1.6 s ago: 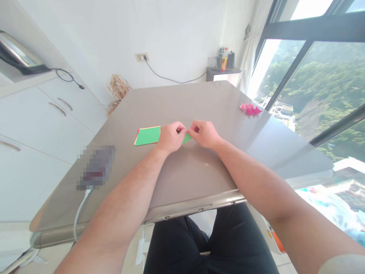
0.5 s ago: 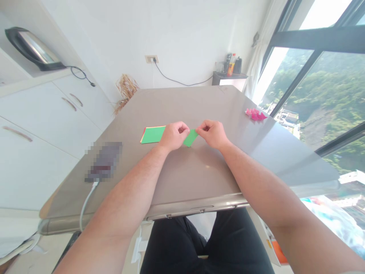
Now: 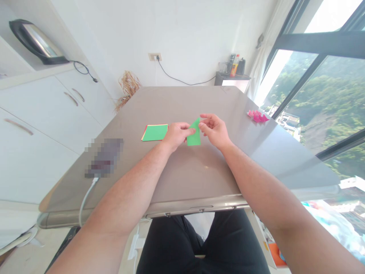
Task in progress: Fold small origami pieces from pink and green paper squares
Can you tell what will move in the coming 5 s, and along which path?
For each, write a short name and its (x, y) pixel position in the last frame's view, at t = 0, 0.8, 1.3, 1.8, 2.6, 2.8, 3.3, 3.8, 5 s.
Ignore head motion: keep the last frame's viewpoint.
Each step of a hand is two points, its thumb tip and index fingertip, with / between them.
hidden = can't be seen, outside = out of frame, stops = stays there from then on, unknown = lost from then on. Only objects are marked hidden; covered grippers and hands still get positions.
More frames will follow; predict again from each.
folded green origami paper: (194, 135) (190, 124) (190, 125) (191, 125) stops
right hand: (201, 125)/(200, 119) (193, 135)/(190, 135) (197, 129)/(198, 130) (198, 128)/(201, 129) (198, 128)/(201, 129) (198, 128)/(201, 129) (198, 128)/(201, 130) (197, 126)/(202, 129) (197, 125)/(204, 131)

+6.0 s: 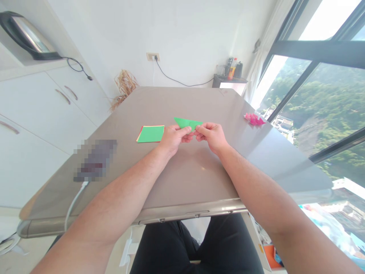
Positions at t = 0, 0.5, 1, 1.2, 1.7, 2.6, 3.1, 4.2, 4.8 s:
right hand: (195, 126)/(199, 132) (197, 128)/(201, 133) (196, 133)/(198, 135) (197, 132)/(199, 135) (198, 132)/(200, 134) (197, 131)/(201, 134) (198, 130)/(201, 134) (194, 131)/(197, 136) (196, 132)/(193, 127)

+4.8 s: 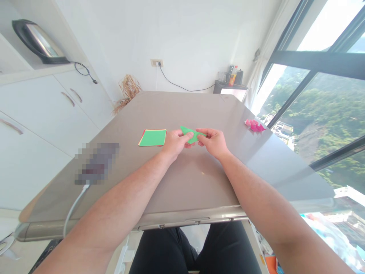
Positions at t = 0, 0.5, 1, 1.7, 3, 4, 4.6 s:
right hand: (198, 138)/(195, 132) (198, 137)/(193, 132) (198, 137)/(192, 133) (197, 139)/(199, 138) (198, 136)/(193, 136) stops

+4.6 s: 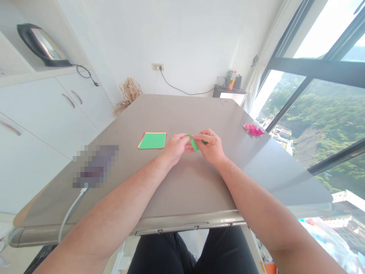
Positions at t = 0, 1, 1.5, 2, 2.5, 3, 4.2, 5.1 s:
right hand: (198, 140)/(191, 140) (196, 140)/(194, 135) (198, 139)/(202, 141) (194, 142)/(198, 143) (195, 142)/(199, 143) (193, 143)/(198, 141) (196, 140)/(200, 143) (197, 138)/(200, 139)

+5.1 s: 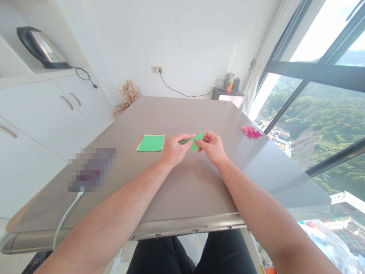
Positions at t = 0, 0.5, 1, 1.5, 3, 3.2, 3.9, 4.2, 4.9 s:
left hand: (193, 141)/(195, 136) (194, 142)/(196, 139) (194, 144)/(192, 137) (194, 142)/(188, 139) (194, 143)/(193, 141) (192, 142)/(192, 142) (194, 144)/(193, 142) (195, 145)/(193, 143) (194, 138)/(189, 141)

